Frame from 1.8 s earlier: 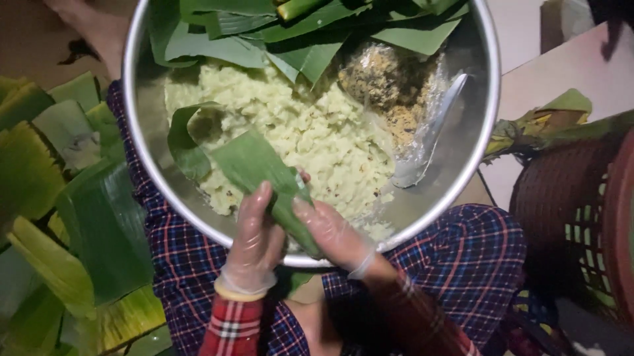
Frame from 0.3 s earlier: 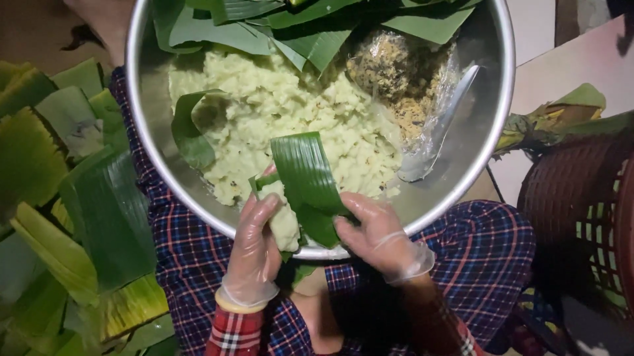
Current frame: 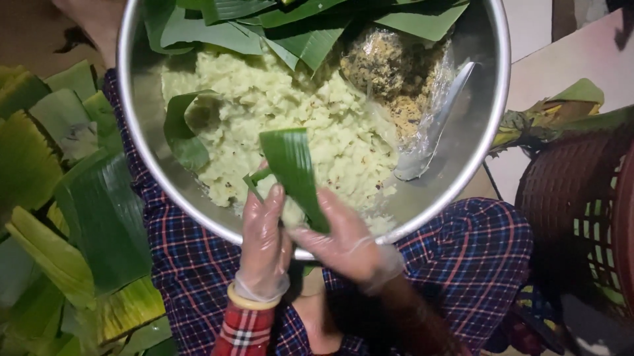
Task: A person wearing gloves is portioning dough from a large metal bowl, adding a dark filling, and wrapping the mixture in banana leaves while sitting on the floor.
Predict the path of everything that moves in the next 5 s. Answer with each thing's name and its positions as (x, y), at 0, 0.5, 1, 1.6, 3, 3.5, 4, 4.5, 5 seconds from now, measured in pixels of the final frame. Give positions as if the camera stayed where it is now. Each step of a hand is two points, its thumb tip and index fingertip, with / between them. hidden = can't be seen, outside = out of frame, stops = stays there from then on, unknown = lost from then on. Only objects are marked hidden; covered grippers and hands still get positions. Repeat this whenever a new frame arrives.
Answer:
banana leaf wrapper: (292, 178) (268, 191) (258, 205) (275, 200) (323, 221) (407, 279) (400, 321) (388, 300) (213, 272)
small banana leaf offcut: hidden hidden hidden hidden hidden (411, 231) (464, 238) stops
left hand: (279, 189)/(280, 156) (258, 184)/(272, 168) (266, 207)/(281, 169) (275, 194)/(277, 171) (335, 224)/(331, 197) (425, 274)/(440, 281) (427, 328)/(424, 333) (404, 274)/(412, 290) (240, 278)/(206, 267)
right hand: (279, 238)/(296, 182) (280, 213)/(272, 202) (280, 213)/(255, 209) (508, 279)/(497, 269) (520, 336)/(505, 332) outside outside/(461, 346) (509, 333)/(522, 318) (264, 280)/(255, 256)

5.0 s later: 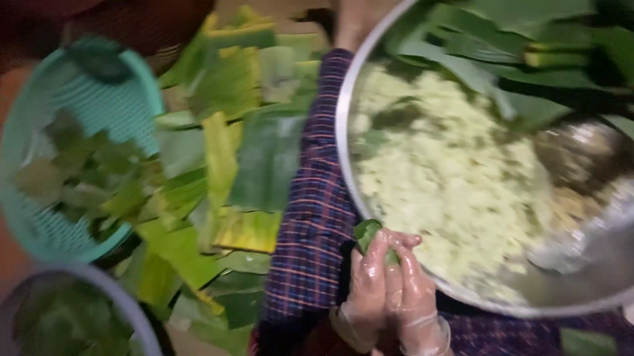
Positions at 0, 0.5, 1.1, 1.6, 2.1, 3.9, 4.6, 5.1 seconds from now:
banana leaf wrapper: (374, 240) (163, 293) hidden hidden hidden hidden hidden hidden
ribbed banana leaf piece: hidden hidden hidden outside (486, 115) outside stops
banana leaf wrapper: hidden hidden outside outside outside (391, 166) (416, 133) (416, 133)
left hand: (417, 262)/(408, 236) (193, 235)/(198, 224) (350, 133)/(372, 108) (610, 71)/(633, 69) (427, 169)/(434, 134) (380, 130)/(379, 124) (380, 145)/(389, 100) (468, 183)/(492, 181)
right hand: (393, 272)/(399, 248) (471, 255)/(467, 237) (440, 259)/(449, 259) (442, 259)/(447, 229) (469, 252)/(481, 222) (458, 257)/(468, 231) (447, 253)/(444, 247) (482, 225)/(494, 185)

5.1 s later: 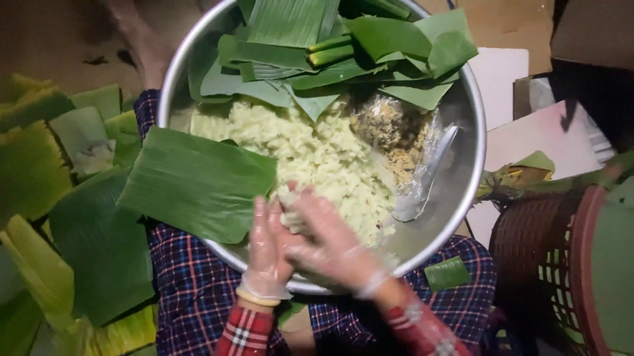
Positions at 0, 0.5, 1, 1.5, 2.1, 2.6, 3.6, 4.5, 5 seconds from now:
pale green dough portion: (291, 206) (302, 210) (292, 220) (294, 216) (287, 220) (313, 210) (302, 206) (311, 213) (307, 215)
left hand: (268, 200)/(292, 187) (270, 191)/(285, 180) (272, 198)/(301, 186) (271, 203)/(288, 187) (292, 208)/(295, 188) (328, 221)/(316, 180) (277, 192)/(303, 180) (288, 197)/(307, 183) (283, 198)/(296, 184)
right hand: (291, 230)/(281, 195) (343, 237)/(342, 222) (293, 238)/(294, 203) (308, 236)/(304, 210) (351, 220)/(342, 204) (413, 145)/(412, 140) (311, 224)/(305, 204) (398, 165)/(396, 154) (306, 206)/(313, 169)

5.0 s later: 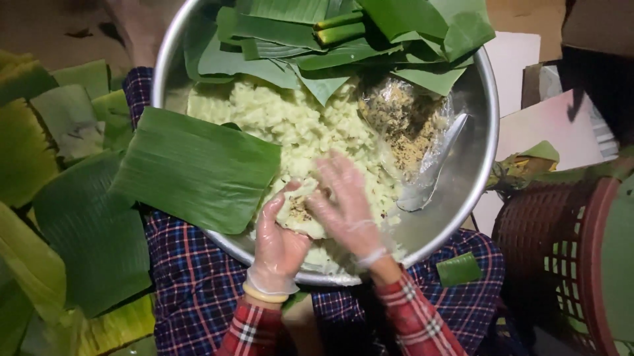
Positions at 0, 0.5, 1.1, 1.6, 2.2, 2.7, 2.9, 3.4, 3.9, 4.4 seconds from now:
banana leaf wrapper: (198, 169) (198, 169) (198, 169) (198, 169) (198, 169) (177, 186) (268, 186) (292, 195) (275, 207) (275, 242)
pale green dough portion: (301, 210) (288, 212) (292, 212) (297, 217) (350, 225) (308, 240) (261, 214) (278, 203) (265, 207) hidden
left hand: (276, 192)/(290, 176) (256, 199)/(275, 178) (255, 192)/(288, 178) (305, 205)/(293, 185) (230, 239)/(224, 211) (154, 222)/(159, 205) (223, 221)/(247, 188) (276, 227)/(266, 198) (272, 204)/(277, 182) (261, 208)/(281, 210)
right hand: (300, 201)/(309, 161) (291, 237)/(306, 195) (299, 236)/(304, 192) (323, 227)/(321, 214) (353, 206)/(341, 195) (300, 240)/(288, 220) (262, 222)/(251, 197) (304, 265)/(278, 219) (285, 240)/(293, 217) (280, 240)/(266, 218)

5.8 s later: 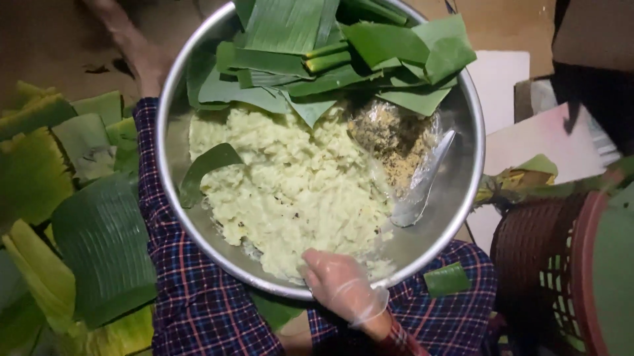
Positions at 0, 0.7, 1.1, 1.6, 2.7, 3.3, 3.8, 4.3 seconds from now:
left hand: (89, 308)/(71, 275) (243, 225)/(246, 207) (243, 227)/(249, 208) (245, 232)/(251, 213) (247, 236)/(253, 216) (247, 237)/(255, 217) stops
right hand: (307, 268)/(313, 270) (318, 274)/(311, 259) (287, 244)/(264, 221) (319, 167)/(326, 148) (331, 306)/(299, 251) (278, 240)/(269, 238) (362, 255)/(342, 203) (337, 262)/(329, 238)

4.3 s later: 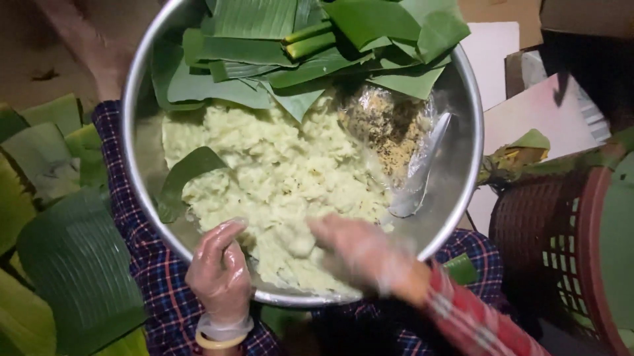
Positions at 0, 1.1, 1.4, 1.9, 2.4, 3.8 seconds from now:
pale banana leaf piece: (216, 90) (216, 90) (216, 90) (216, 90) (216, 90) (250, 33)
left hand: (233, 247)/(239, 226) (235, 250)/(241, 228) (234, 245)/(241, 224) (234, 251)/(241, 228) (235, 251)/(241, 231) (197, 70)/(216, 71)
right hand: (327, 261)/(317, 236) (270, 260)/(270, 244) (303, 282)/(287, 257) (327, 242)/(312, 221) (303, 245)/(307, 230) (314, 189)/(327, 151)

